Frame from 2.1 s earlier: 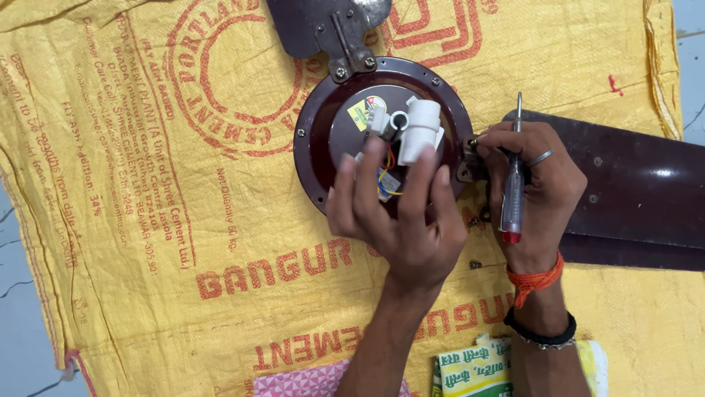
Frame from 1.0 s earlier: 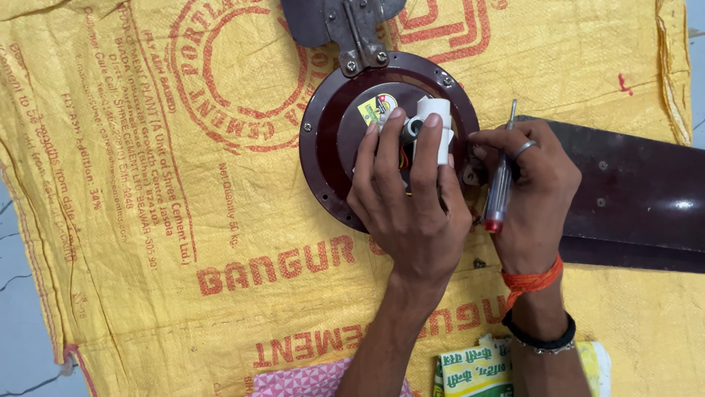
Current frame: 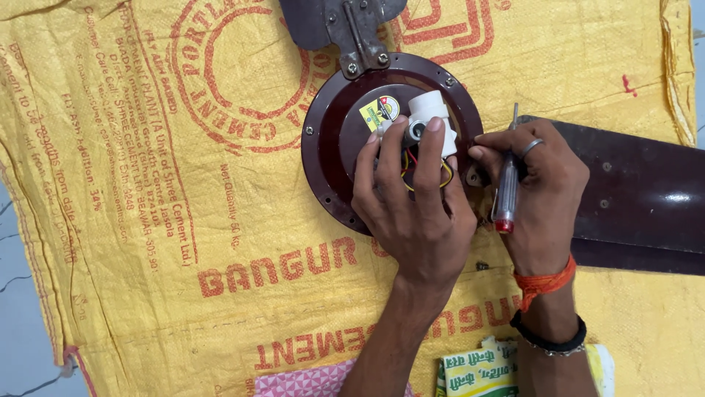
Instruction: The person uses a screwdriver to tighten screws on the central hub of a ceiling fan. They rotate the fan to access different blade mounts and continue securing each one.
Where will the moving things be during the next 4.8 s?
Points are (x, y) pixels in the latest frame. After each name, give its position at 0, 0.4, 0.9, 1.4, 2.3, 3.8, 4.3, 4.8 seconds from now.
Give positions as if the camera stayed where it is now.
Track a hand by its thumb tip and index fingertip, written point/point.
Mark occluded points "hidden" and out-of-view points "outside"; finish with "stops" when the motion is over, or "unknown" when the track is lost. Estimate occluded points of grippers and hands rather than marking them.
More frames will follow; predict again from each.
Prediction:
clear tester screwdriver with red cap: (509, 179) (510, 181) (540, 179) (517, 181) (606, 171) (561, 118) (537, 128) (536, 130)
left hand: (442, 153)/(435, 125) (441, 153)/(438, 124) (441, 153)/(434, 126) (443, 154)/(436, 127) (441, 153)/(435, 125) (474, 179)/(455, 152) (539, 201)/(527, 140) (504, 206)/(518, 145)
right hand: (479, 152)/(489, 145) (470, 139)/(497, 152) (496, 156)/(503, 139) (486, 149)/(493, 139) (533, 128)/(540, 117) (499, 133)/(507, 131) (501, 137)/(507, 144) (495, 141)/(499, 135)

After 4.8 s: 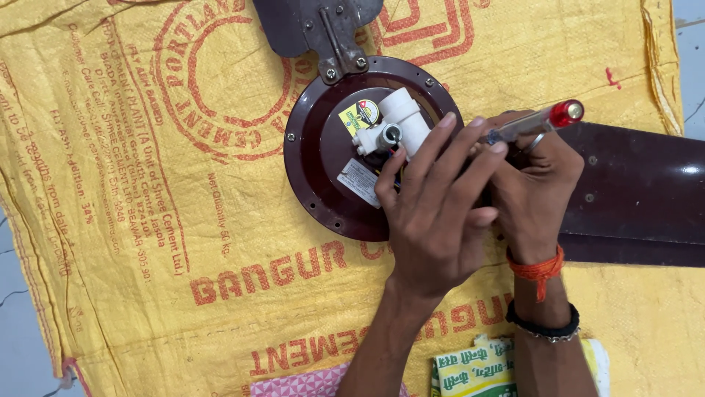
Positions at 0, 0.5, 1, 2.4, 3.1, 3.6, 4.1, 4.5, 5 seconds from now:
left hand: (485, 206)/(498, 143) (514, 208)/(501, 139) (520, 203)/(505, 140) (520, 198)/(507, 139) (522, 196)/(506, 144) (524, 196)/(504, 146) stops
right hand: (481, 139)/(485, 134) (482, 147)/(488, 150) (488, 147)/(494, 150) (487, 140)/(491, 148) (484, 138)/(488, 137) (485, 141)/(487, 138) (489, 137)/(491, 136) (483, 148)/(493, 157) (483, 140)/(490, 140)

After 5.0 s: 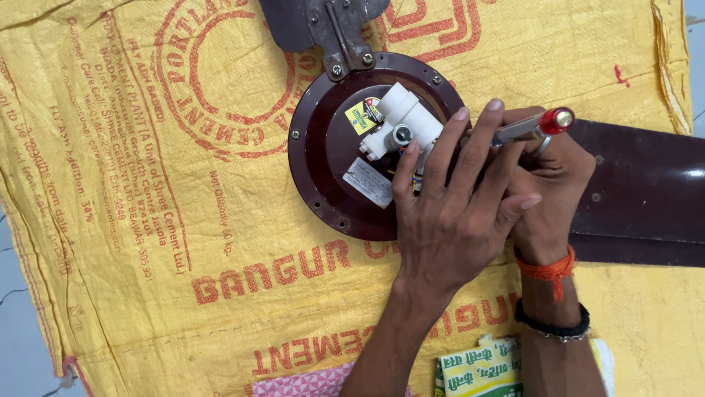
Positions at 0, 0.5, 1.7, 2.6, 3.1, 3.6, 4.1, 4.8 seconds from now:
clear tester screwdriver with red cap: (518, 130) (556, 106) (548, 128) (531, 121) (533, 130) (550, 104) (531, 123) (522, 133)
left hand: (538, 195)/(511, 146) (452, 204)/(460, 163) (536, 208)/(529, 143) (527, 196)/(515, 134) (531, 195)/(519, 138) (531, 191)/(512, 135) (538, 201)/(522, 136) (536, 205)/(519, 139)
right hand: (491, 135)/(497, 136) (482, 130)/(491, 128) (480, 133)/(498, 139) (498, 134)/(500, 140) (499, 134)/(499, 138) (506, 131)/(506, 142) (499, 138)/(510, 143) (502, 143)/(504, 138)

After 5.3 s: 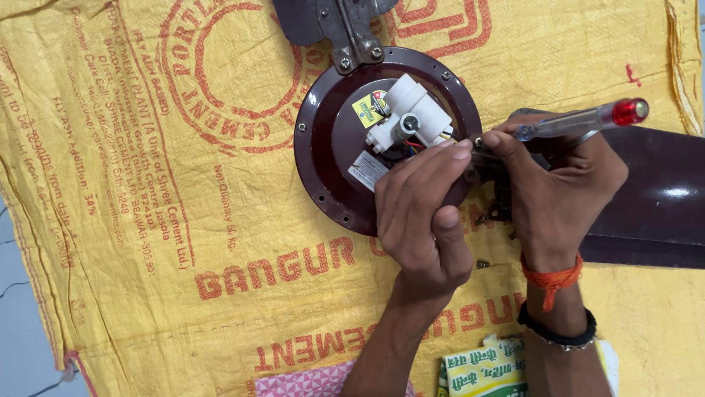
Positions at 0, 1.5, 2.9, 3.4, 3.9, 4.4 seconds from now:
clear tester screwdriver with red cap: (562, 125) (554, 136) (602, 142) (564, 145) stops
small metal screw: (478, 141) hidden (491, 130) stops
left hand: (447, 205)/(461, 156) (460, 196)/(473, 152) (511, 196)/(513, 179) (467, 221)/(472, 213) (477, 224)/(479, 203) (470, 234)/(479, 213)
right hand: (497, 135)/(512, 129) (487, 127)/(506, 127) (535, 123)/(541, 114) (504, 142)/(504, 135) (504, 143)/(506, 136) (506, 143)/(508, 130)

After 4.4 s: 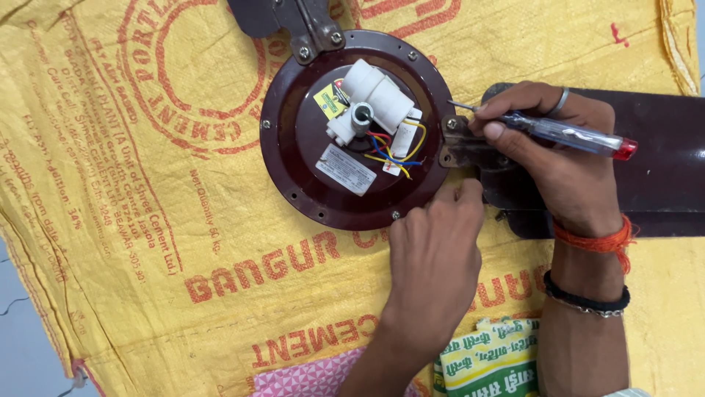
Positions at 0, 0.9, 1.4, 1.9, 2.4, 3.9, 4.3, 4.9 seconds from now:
clear tester screwdriver with red cap: (551, 129) (550, 148) (536, 158) (542, 150) (513, 152) (513, 154) (511, 154) (557, 142)
left hand: (453, 226)/(461, 203) (431, 158)/(461, 118) (434, 152)/(468, 110) (438, 159)/(442, 156) (439, 143)/(436, 134) (438, 139)/(440, 128) (440, 139)/(442, 128) (441, 137)/(446, 125)
right hand: (485, 128)/(485, 114) (472, 151)/(487, 130) (467, 141)/(475, 126) (470, 189)/(486, 104) (464, 165)/(474, 106) (464, 162)/(476, 103) (464, 162)/(476, 103) (498, 113)/(498, 90)

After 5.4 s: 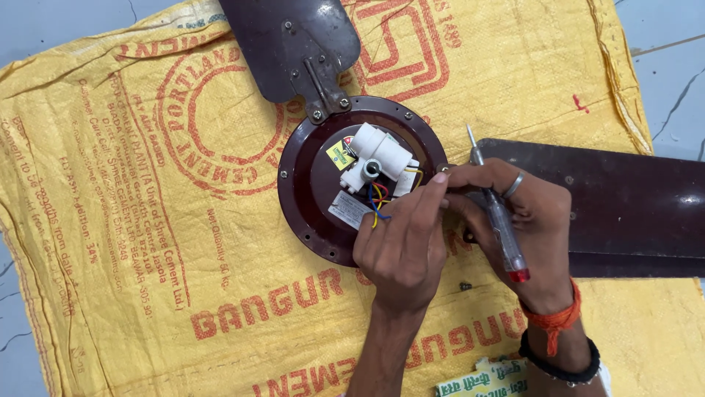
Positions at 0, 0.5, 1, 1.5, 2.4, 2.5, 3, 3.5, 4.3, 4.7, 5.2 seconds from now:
clear tester screwdriver with red cap: (499, 218) (511, 210) (476, 226) (473, 222) (475, 221) (474, 222) (475, 222) (474, 220) (477, 224) (486, 220) (509, 210)
left hand: (429, 197)/(434, 177) (422, 198)/(426, 174) (418, 196)/(417, 174) (419, 193)/(418, 171) (424, 191)/(423, 168) (424, 190)/(423, 167) (423, 192)/(424, 166) (417, 194)/(417, 174) (417, 193)/(415, 176) (414, 204)/(418, 186) (430, 210)/(443, 187)
right hand: (447, 195)/(449, 172) (462, 190)/(461, 174) (459, 217)/(442, 188) (455, 214)/(444, 186) (460, 213)/(447, 183) (458, 216)/(446, 184) (461, 205)/(449, 184) (444, 197)/(452, 188) (446, 207)/(451, 191) (450, 206)/(456, 186) (462, 205)/(456, 187)

